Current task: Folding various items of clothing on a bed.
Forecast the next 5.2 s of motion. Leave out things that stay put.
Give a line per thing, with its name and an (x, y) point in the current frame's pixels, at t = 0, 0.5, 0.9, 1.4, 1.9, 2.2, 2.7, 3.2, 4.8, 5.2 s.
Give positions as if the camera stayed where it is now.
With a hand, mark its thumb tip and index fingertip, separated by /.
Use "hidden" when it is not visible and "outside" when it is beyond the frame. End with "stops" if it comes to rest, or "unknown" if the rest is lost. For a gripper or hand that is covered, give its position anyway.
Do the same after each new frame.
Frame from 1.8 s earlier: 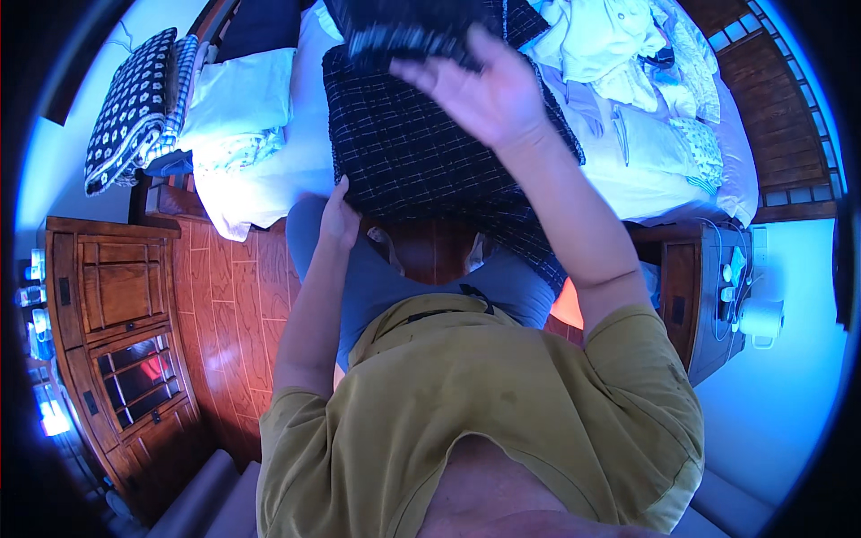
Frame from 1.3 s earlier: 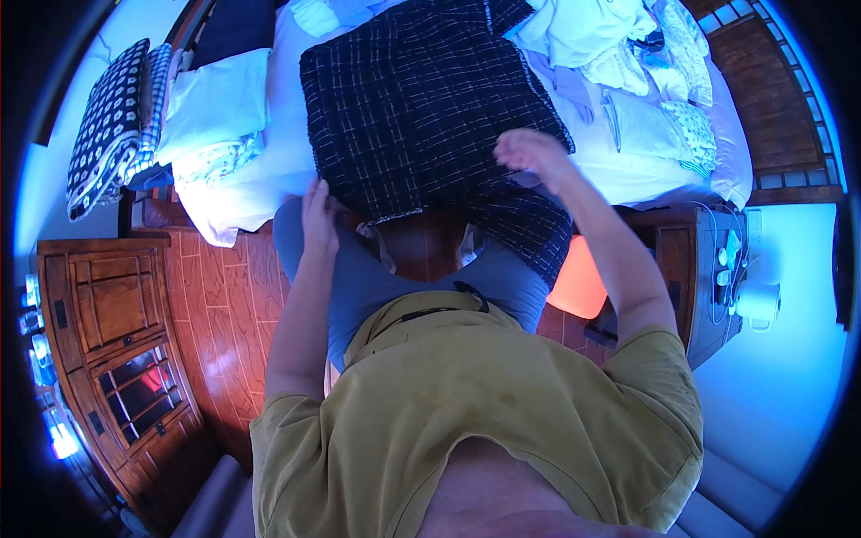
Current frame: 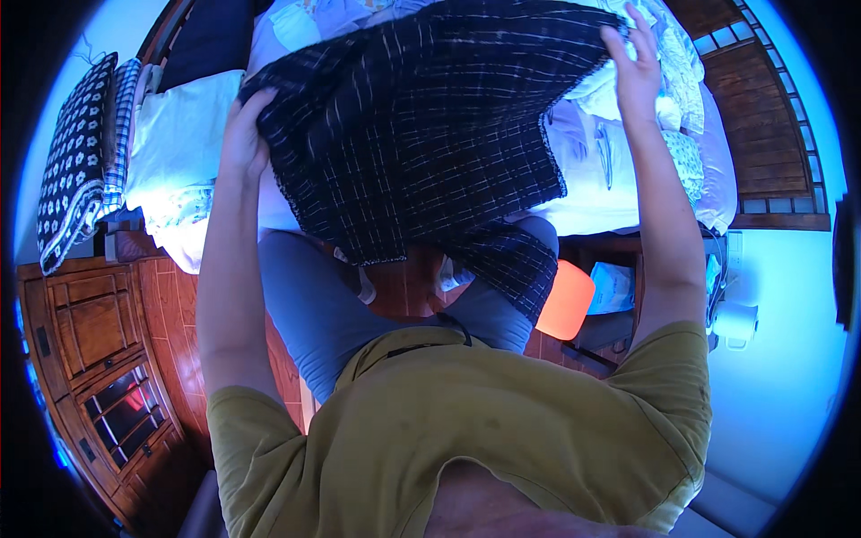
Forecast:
dark navy checked tweed jacket: (420, 134) (421, 147) (420, 159) (415, 171) (413, 174) (420, 160) (418, 173) (414, 189) (423, 186) (423, 197)
left hand: (277, 86)/(283, 70) (267, 37)/(283, 38) (277, 173)/(270, 160) (314, 209)/(318, 200) (315, 214)/(322, 205) (327, 240)/(335, 236) (383, 266)/(389, 265) (391, 248)/(386, 242) (354, 243)/(343, 224) (342, 221)/(341, 206)
right hand: (612, 31)/(615, 21) (605, 22)/(593, 22) (568, 133)/(563, 129) (423, 262)/(424, 245) (422, 249)/(410, 246) (422, 259)/(413, 250) (519, 232)/(517, 222) (480, 273)/(474, 259) (483, 219)/(485, 202) (514, 293)/(501, 284)

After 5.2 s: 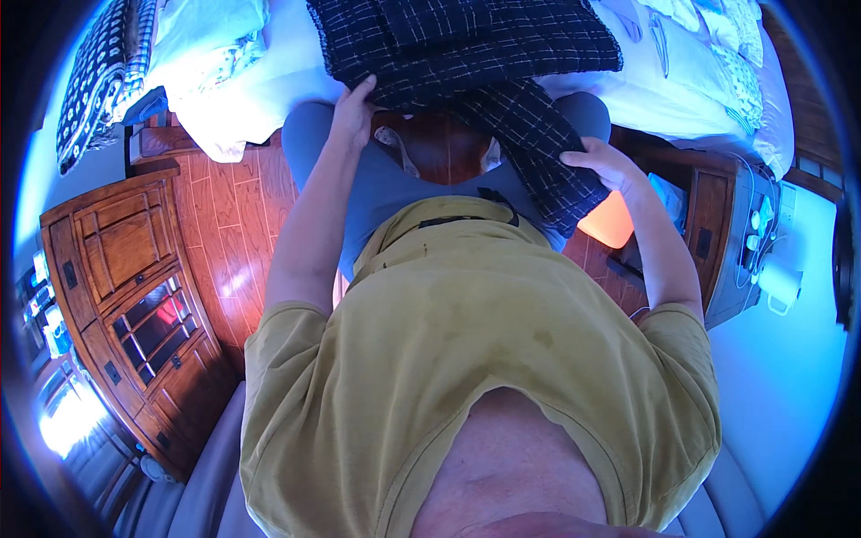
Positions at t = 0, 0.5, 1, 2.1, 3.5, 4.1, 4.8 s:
dark navy checked tweed jacket: (464, 54) (463, 58) (444, 16) (451, 14) (452, 4) outside (469, 50)
left hand: (375, 75)/(376, 66) (362, 82)/(368, 76) (362, 75)/(368, 73) (394, 67)/(393, 66) (356, 100)/(346, 94) (389, 128)/(387, 115) (419, 98)/(428, 87)
right hand: (563, 156)/(550, 150) (600, 221)/(592, 208) outside (541, 20)/(536, 17) (610, 28)/(621, 18) (544, 6)/outside (591, 196)/(580, 194)

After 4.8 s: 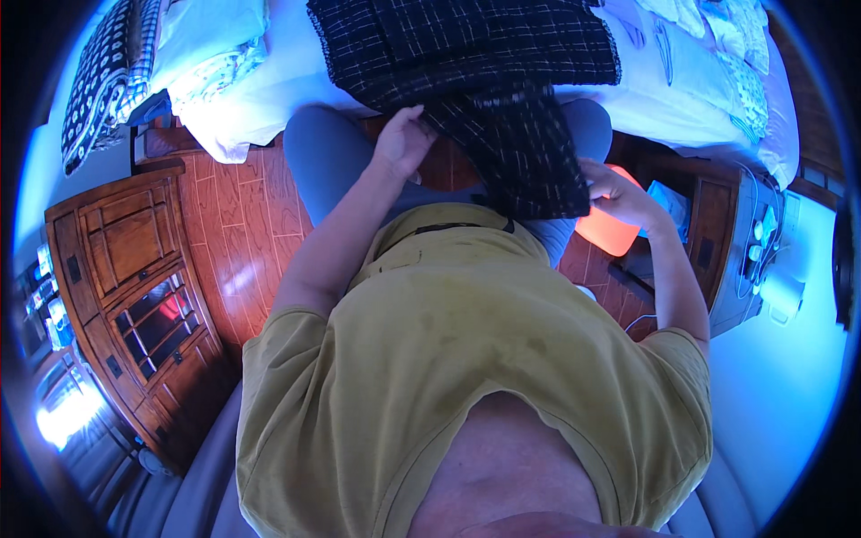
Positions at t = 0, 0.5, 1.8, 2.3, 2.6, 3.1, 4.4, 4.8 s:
dark navy checked tweed jacket: (468, 56) (464, 58) (461, 38) (464, 36) (460, 41) (464, 53) (462, 7) (470, 3)
left hand: (418, 104)/(428, 93) (443, 137)/(437, 123) (361, 40)/(394, 44) (386, 50)/(395, 37) (378, 42)/(401, 34) (381, 78)/(397, 84) (391, 117)/(387, 99) (406, 87)/(401, 69)
right hand: (589, 205)/(578, 203) (530, 111)/(522, 97) (505, 43)/(499, 37) (490, 110)/(485, 91) (460, 127)/(464, 103) (546, 68)/(509, 68) (524, 32)/(512, 28) (510, 21)/(505, 18)

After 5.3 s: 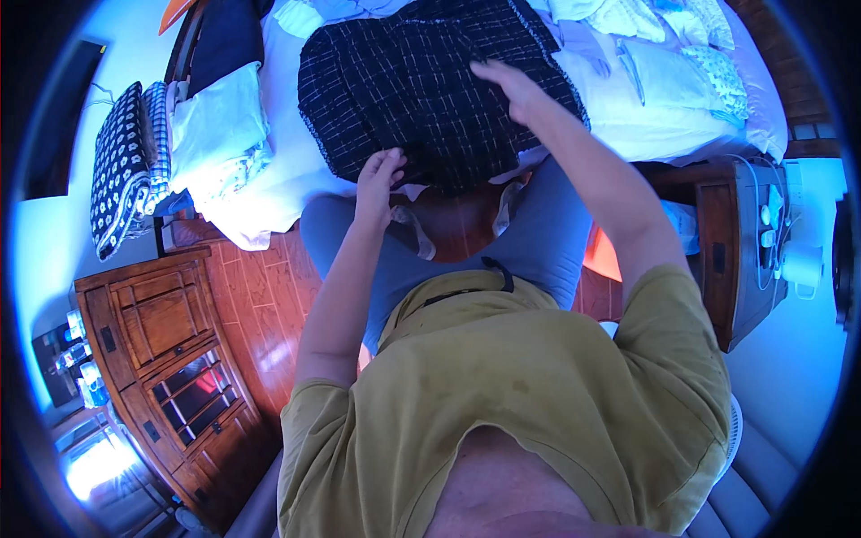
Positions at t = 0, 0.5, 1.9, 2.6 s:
left hand: (396, 153)/(398, 147) (408, 157)/(393, 147) (377, 105)/(345, 75) (423, 178)/(425, 151)
right hand: (473, 66)/(472, 64) (484, 72)/(464, 50) (467, 177)/(461, 173) (470, 167)/(477, 163)

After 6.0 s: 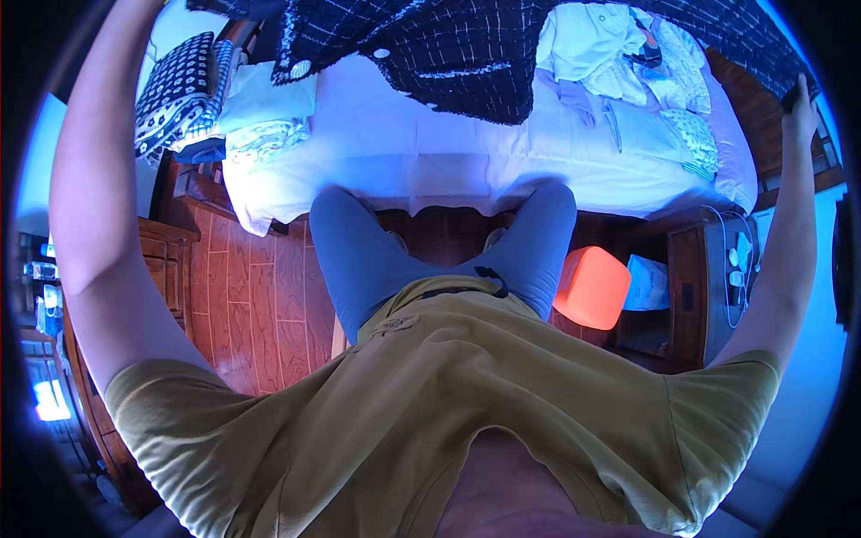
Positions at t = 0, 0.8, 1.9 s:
dark navy checked tweed jacket: (451, 47) outside (445, 124)

